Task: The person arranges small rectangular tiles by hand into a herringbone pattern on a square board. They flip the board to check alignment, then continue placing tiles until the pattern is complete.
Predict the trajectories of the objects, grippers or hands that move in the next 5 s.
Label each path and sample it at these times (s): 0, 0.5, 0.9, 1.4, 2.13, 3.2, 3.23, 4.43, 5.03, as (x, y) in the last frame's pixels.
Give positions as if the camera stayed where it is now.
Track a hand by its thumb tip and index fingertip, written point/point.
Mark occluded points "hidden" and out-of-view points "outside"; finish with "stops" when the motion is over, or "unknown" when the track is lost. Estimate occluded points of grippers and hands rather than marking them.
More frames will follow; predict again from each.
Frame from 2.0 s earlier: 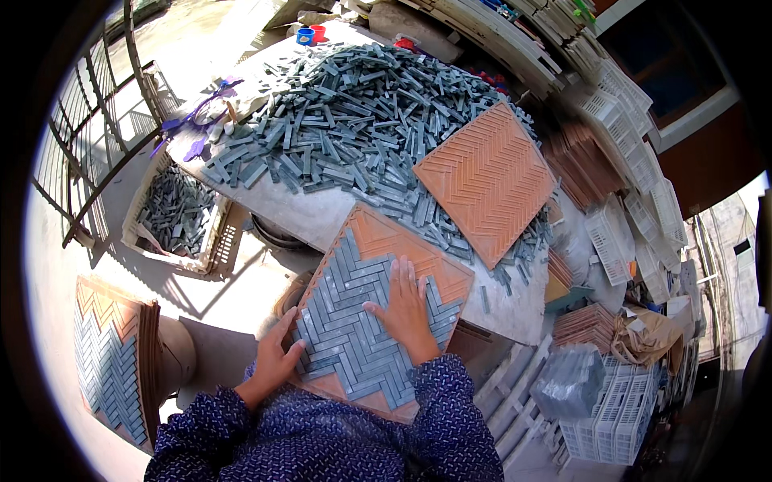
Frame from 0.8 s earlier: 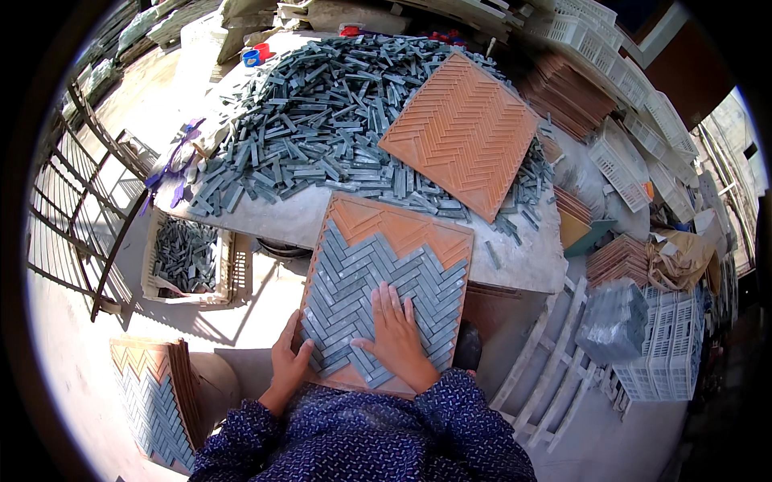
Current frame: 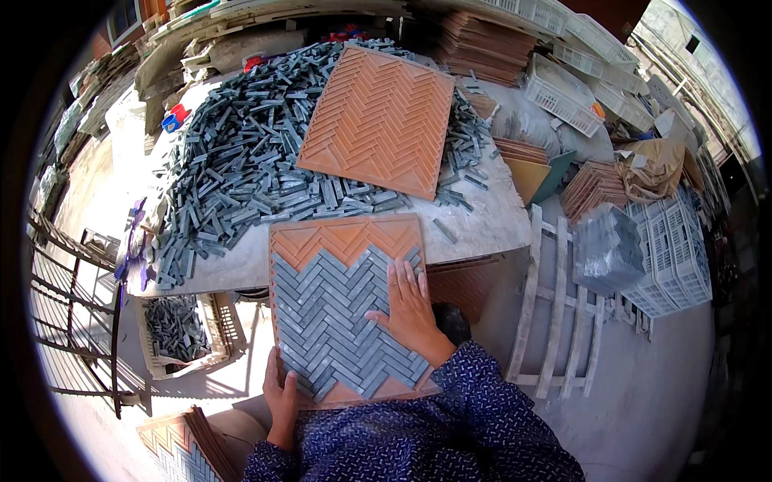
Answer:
right hand: (363, 315)/(389, 267) (369, 321)/(390, 271) (378, 323)/(400, 273) (385, 303)/(409, 257) (385, 344)/(403, 294) (383, 380)/(401, 332) (383, 380)/(401, 333) (401, 402)/(410, 360) (423, 342)/(423, 336)

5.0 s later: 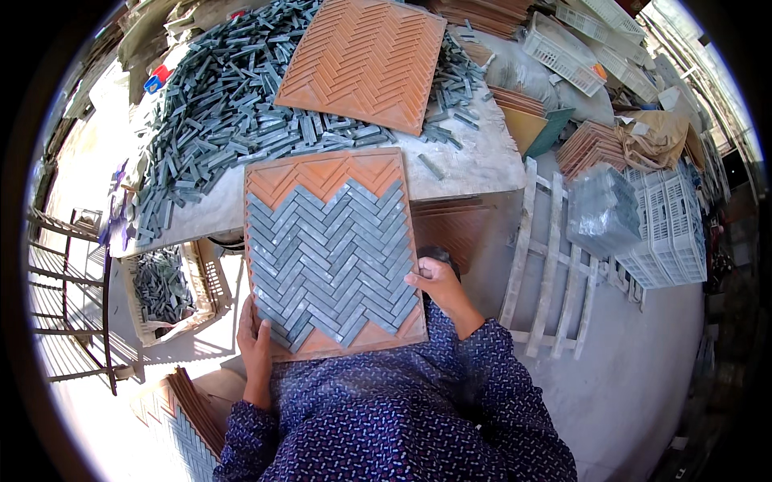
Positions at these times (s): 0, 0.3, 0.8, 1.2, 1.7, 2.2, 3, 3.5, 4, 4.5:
left hand: (264, 320)/(248, 297) (262, 318)/(245, 294) (266, 315)/(251, 292) (263, 314)/(247, 292) (267, 314)/(251, 291) (265, 316)/(250, 293) (267, 317)/(252, 295) (271, 314)/(256, 291) (265, 313)/(250, 290) (298, 327)/(270, 291)
right hand: (405, 277)/(405, 271) (405, 265)/(399, 264) (411, 267)/(402, 271) (403, 277)/(398, 269) (402, 282)/(401, 268) (408, 288)/(415, 268) (409, 295)/(423, 273) (404, 308)/(419, 277) (386, 331)/(416, 269) (391, 299)/(420, 249)

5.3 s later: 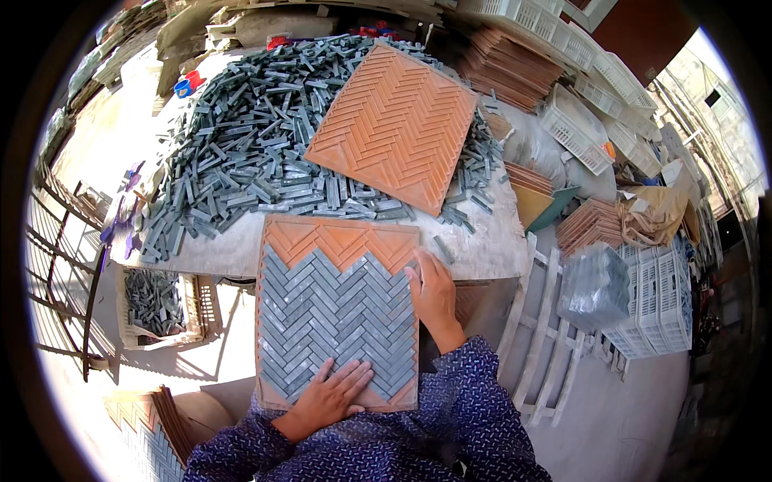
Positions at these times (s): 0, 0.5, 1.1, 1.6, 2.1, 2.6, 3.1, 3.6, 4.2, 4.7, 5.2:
orange square board filled with grey herringbone tiles: (339, 313) (347, 315) (348, 316) (351, 313) (358, 318) (361, 323) (361, 323) (361, 323) (338, 330) (311, 338) (322, 313)
small grey rectangular tile: (443, 249) (458, 273) (463, 258) stops
small grey rectangular tile: (456, 218) (456, 218) (478, 227) (482, 238) (487, 342) (429, 402) (440, 396) (423, 392) hidden hidden hidden
left hand: (367, 408)/(371, 372) (369, 409)/(373, 374) (373, 409)/(378, 373) (375, 408)/(381, 373) (382, 409)/(385, 369) (411, 392)/(405, 390) (387, 372)/(392, 378) (324, 363)/(330, 361) (254, 364)/(255, 357) (232, 370)/(231, 357) (305, 324)/(295, 280)
right hand: (409, 276)/(421, 253) (460, 284)/(464, 279) (477, 239)/(484, 228) (479, 251)/(486, 243) (478, 351)/(487, 344) (420, 402)/(427, 395) (441, 394)/(447, 388) (418, 391)/(428, 378) (395, 401)/(416, 378) (377, 396)/(405, 360) (330, 336)/(348, 289)

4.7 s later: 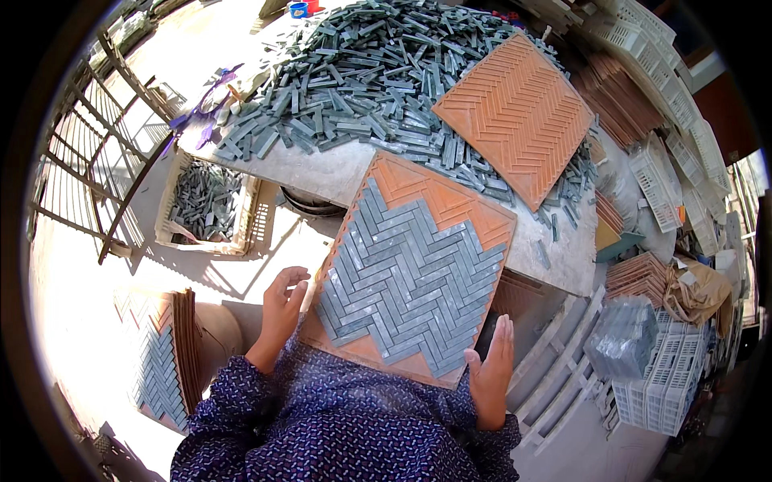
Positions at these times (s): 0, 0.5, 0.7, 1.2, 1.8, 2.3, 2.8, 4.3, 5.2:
orange square board filled with grey herringbone tiles: (408, 271) (424, 249) (434, 241) (448, 230) (433, 236) (414, 238) (400, 247) (300, 280) (307, 260)
left hand: (305, 283)/(306, 268) (409, 253)/(414, 206) (416, 248)/(423, 204) (429, 237)/(435, 196) (418, 240)/(421, 200) (402, 244)/(405, 204) (390, 251)/(393, 211) (207, 322)/(223, 310) (216, 289)/(238, 285)
right hand: (457, 348)/(497, 318) (427, 274)/(460, 232) (442, 256)/(477, 216) (468, 243)/(504, 208) (452, 252)/(488, 213) (415, 261)/(445, 216) (412, 269)/(449, 228) (434, 335)/(394, 323) (436, 289)/(417, 280)

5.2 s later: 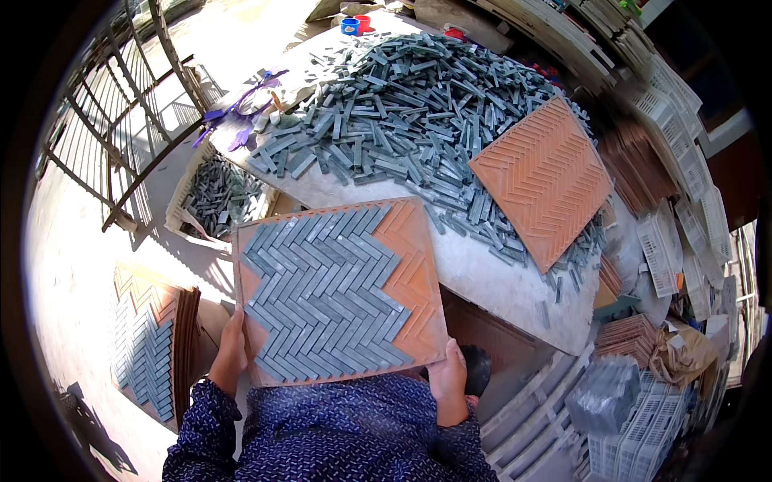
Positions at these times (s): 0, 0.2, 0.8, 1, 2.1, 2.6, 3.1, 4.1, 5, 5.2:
orange square board filled with grey herringbone tiles: (335, 294) (337, 291) (342, 298) (338, 299) (148, 356) (151, 347) (151, 343) (142, 332) stops
empty orange herringbone board: (543, 181) (543, 181) (543, 181) (543, 181) (543, 181) (543, 181) (543, 181) (554, 185) (490, 332) (438, 357)
left hand: (238, 306)/(261, 304) (248, 306)/(269, 303) (237, 311)/(260, 309) (223, 326)/(247, 326) (119, 450)/(118, 431) (115, 432)/(120, 416) (119, 421)/(138, 432) unknown
right hand: (455, 340)/(437, 329) (467, 341)/(448, 330) (462, 354)/(442, 338) (441, 367)/(422, 348) (382, 374)/(368, 367) (394, 375)/(378, 369) (401, 367)/(381, 362) (539, 284)/(538, 267) (498, 449)/(501, 426) (452, 477)/(462, 451)

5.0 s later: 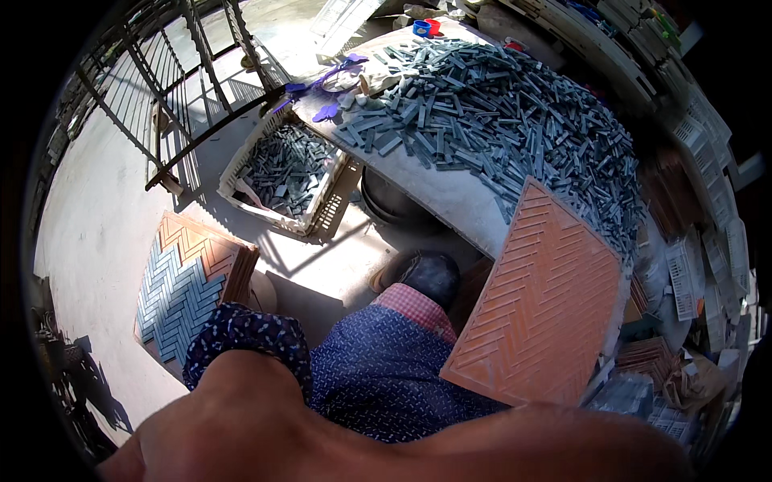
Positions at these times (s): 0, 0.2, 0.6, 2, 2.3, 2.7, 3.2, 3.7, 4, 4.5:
empty orange herringbone board: (537, 307) (491, 329) (486, 299) (510, 271) (516, 283) (512, 270) (538, 233) (530, 237) (529, 234) (531, 242)
left hand: outside outside outside (674, 354)/(691, 337) (633, 60)/(631, 57) (495, 84)/(487, 66) (506, 38)/(492, 29) (530, 80)/(531, 68) (504, 49)/(498, 38) (566, 107)/(567, 101)
right hand: (553, 404)/(555, 384) (514, 431)/(520, 408) (502, 398)/(504, 380) (553, 322)/(547, 315) (577, 283)/(581, 273) (562, 235)/(570, 221) (563, 218)/(570, 206) stops

